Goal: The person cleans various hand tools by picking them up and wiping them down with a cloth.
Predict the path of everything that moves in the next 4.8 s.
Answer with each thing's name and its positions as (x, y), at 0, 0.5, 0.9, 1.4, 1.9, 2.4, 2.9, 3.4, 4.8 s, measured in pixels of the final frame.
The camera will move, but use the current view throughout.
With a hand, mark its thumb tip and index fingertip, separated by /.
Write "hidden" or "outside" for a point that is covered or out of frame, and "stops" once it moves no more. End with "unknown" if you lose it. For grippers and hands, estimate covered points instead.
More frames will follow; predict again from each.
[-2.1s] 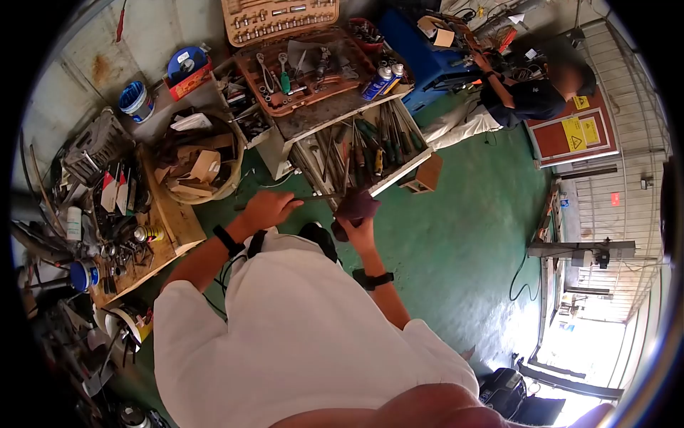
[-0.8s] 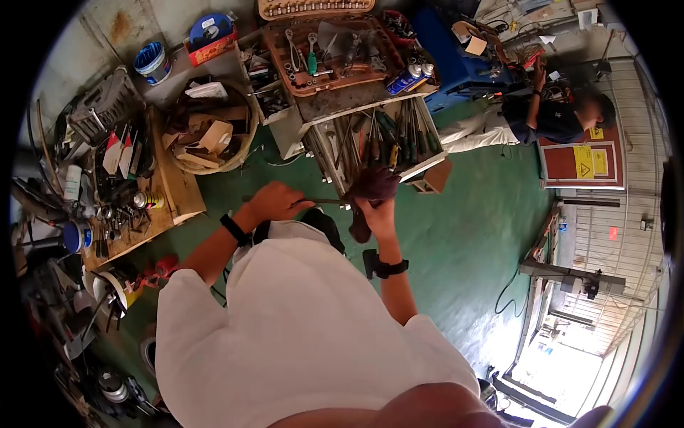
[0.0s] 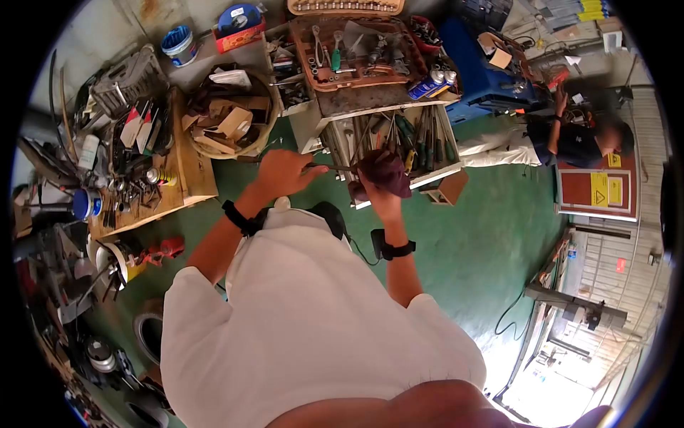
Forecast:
maroon cloth rag: (385, 172) (405, 179) (420, 202) (446, 202) (454, 217) (481, 215) (465, 223) (435, 215) (427, 206)
thin dark metal file: (318, 166) (335, 175) (365, 192) (391, 210) (384, 215) (388, 199) (396, 213) stops
left hand: (325, 171)/(303, 173) (339, 179)/(316, 188) (373, 195)/(348, 202) (400, 215)/(376, 217) (393, 217)/(370, 218) (394, 201)/(366, 207) (402, 219)/(384, 218) (406, 216)/(382, 219) (394, 218)/(382, 216)
right hand: (363, 179)/(363, 168) (382, 181)/(390, 166) (404, 207)/(406, 197) (434, 203)/(439, 194) (444, 224)/(447, 207) (473, 213)/(478, 201) (453, 225)/(457, 211) (426, 223)/(430, 212) (414, 213)/(411, 207)

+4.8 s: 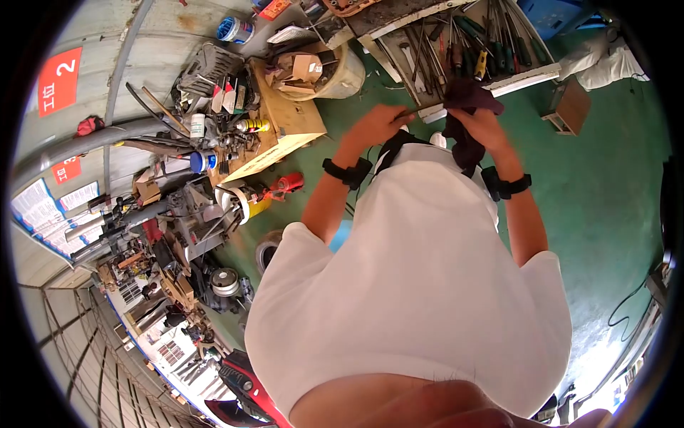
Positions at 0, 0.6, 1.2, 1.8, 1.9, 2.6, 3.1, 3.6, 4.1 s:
maroon cloth rag: (470, 104) (472, 91) (479, 94) (487, 89) (482, 84) (501, 145) (479, 142) (480, 130) (449, 58)
thin dark metal file: (411, 111) (413, 115) (414, 63) (427, 59) (426, 53) (446, 42) (450, 26) hidden hidden
left hand: (414, 118)/(405, 119) (418, 122)/(409, 124) (411, 66)/(408, 71) (430, 62)/(429, 68) (428, 57)/(429, 66) (447, 41)/(442, 54) (451, 31)/(453, 45) (451, 42)/(446, 39) (450, 69)/(461, 49)
right hand: (450, 113)/(451, 107) (453, 98)/(455, 90) (466, 98)/(467, 92) (477, 79)/(479, 78) (471, 73)/(473, 76) (492, 132)/(496, 148) (485, 127)/(471, 134) (478, 114)/(478, 124) (462, 51)/(447, 58)

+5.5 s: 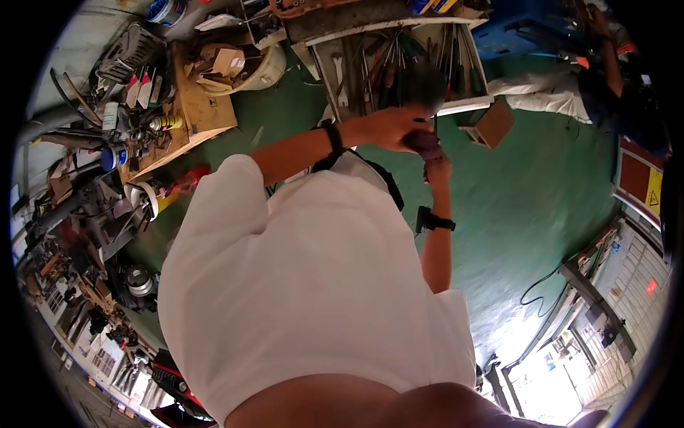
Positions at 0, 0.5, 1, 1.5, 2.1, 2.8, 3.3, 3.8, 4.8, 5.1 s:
maroon cloth rag: (421, 142) (392, 184) (316, 222) (253, 222) (223, 226) (264, 216) (206, 199) (188, 229) (184, 299) (211, 280)
long yellow-handled screwdriver: (434, 126) (393, 173) (297, 219) (288, 232) (277, 199) (269, 234) (312, 233) (323, 227) (211, 263) (181, 263)
left hand: (414, 152)/(430, 133) (381, 185)/(402, 171) (305, 231)/(310, 211) (254, 231)/(254, 215) (230, 230)/(206, 220) (257, 218)/(254, 207) (205, 202)/(198, 197) (191, 241)/(188, 229) (206, 310)/(177, 288) (224, 291)/(206, 262)
right hand: (428, 155)/(428, 159) (410, 189)/(413, 178) (345, 218)/(335, 211) (347, 248)/(339, 238) (321, 224)/(332, 213) (311, 255)/(318, 240) (351, 256)/(358, 245) (317, 252)/(331, 240) (277, 282)/(272, 269) (256, 284)/(244, 271)

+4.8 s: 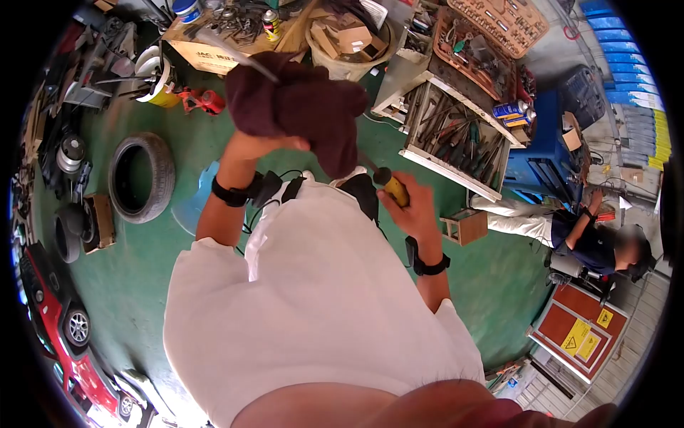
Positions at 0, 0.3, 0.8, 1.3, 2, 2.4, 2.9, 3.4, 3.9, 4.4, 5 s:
maroon cloth rag: (299, 107) (343, 127) (297, 92) (251, 63) (374, 181) (364, 173) (417, 166) (450, 195) (449, 189) (421, 150) (377, 56)
long yellow-handled screwdriver: (321, 124) (310, 86) (333, 132) (355, 160) (366, 158) (351, 165) (417, 176) (449, 181) (461, 171) (466, 202) (496, 250)
left hand: (312, 146)/(312, 88) (362, 146)/(359, 108) (282, 74)/(311, 72) (233, 39)/(265, 42) (355, 181)/(375, 166) (364, 182)/(363, 162) (419, 174)/(419, 162) (439, 205)/(467, 197) (447, 191)/(465, 183) (416, 151)/(434, 145) (384, 59)/(388, 49)
right hand: (380, 193)/(389, 177) (363, 179)/(373, 154) (368, 189)/(378, 164) (398, 221)/(408, 198) (398, 209)/(403, 190) (388, 192)/(386, 181) (438, 218)/(440, 206) (457, 228)/(473, 209) (469, 216)/(484, 200) (472, 251)/(478, 240) (486, 279)/(492, 276)

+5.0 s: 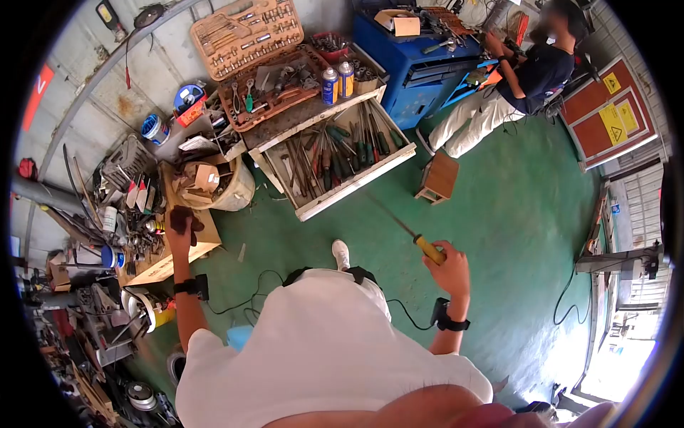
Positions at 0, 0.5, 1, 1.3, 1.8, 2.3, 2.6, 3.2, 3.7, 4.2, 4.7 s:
maroon cloth rag: (185, 223) (353, 230) (343, 202) (284, 190) (316, 151) (342, 160) (353, 150) (337, 174) (325, 177) (322, 175) (307, 155)
long yellow-handled screwdriver: (406, 228) (341, 227) (352, 208) (359, 203) (371, 111) (321, 122) (347, 92) (400, 164) (374, 184) (378, 202) (373, 202)
left hand: (190, 217)/(184, 210) (344, 237)/(370, 207) (335, 207)/(337, 189) (282, 192)/(277, 179) (310, 172)/(311, 160) (350, 181)/(356, 145) (361, 166)/(361, 140) (342, 156)/(352, 137) (315, 175)/(329, 153) (321, 180)/(324, 147) (297, 158)/(296, 136)
right hand: (423, 261)/(431, 249) (354, 245)/(368, 225) (384, 233)/(399, 221) (402, 223)/(415, 207) (389, 174)/(402, 171) (367, 178)/(372, 172) (372, 170)/(375, 158) (365, 162)/(374, 159) (352, 179)/(363, 181) (358, 195)/(365, 197) (363, 198)/(370, 202)

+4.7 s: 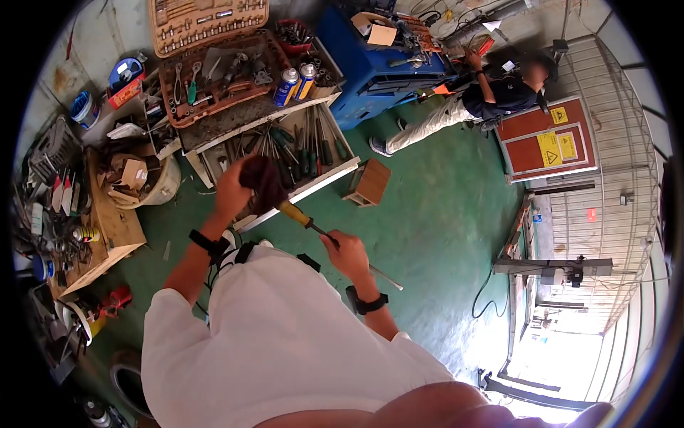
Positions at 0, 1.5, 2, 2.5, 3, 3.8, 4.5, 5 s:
maroon cloth rag: (263, 182) (260, 222) (271, 203) (308, 185) (291, 187) (295, 192) (244, 150) (279, 188)
long yellow-handled screwdriver: (333, 241) (320, 243) (309, 241) (338, 225) (331, 217) (331, 215) (343, 206) (335, 211)
left hand: (251, 182)/(253, 157) (260, 234)/(271, 220) (273, 207)/(260, 207) (303, 188)/(308, 176) (293, 175)/(307, 173) (282, 208)/(295, 186) (253, 163)/(244, 139) (272, 197)/(276, 177)
right hand: (324, 237)/(328, 240) (289, 234)/(296, 235) (285, 235)/(292, 236) (311, 213)/(317, 217) (306, 207)/(312, 210) (307, 206)/(310, 206) (338, 208)/(337, 204) (317, 207)/(317, 207)

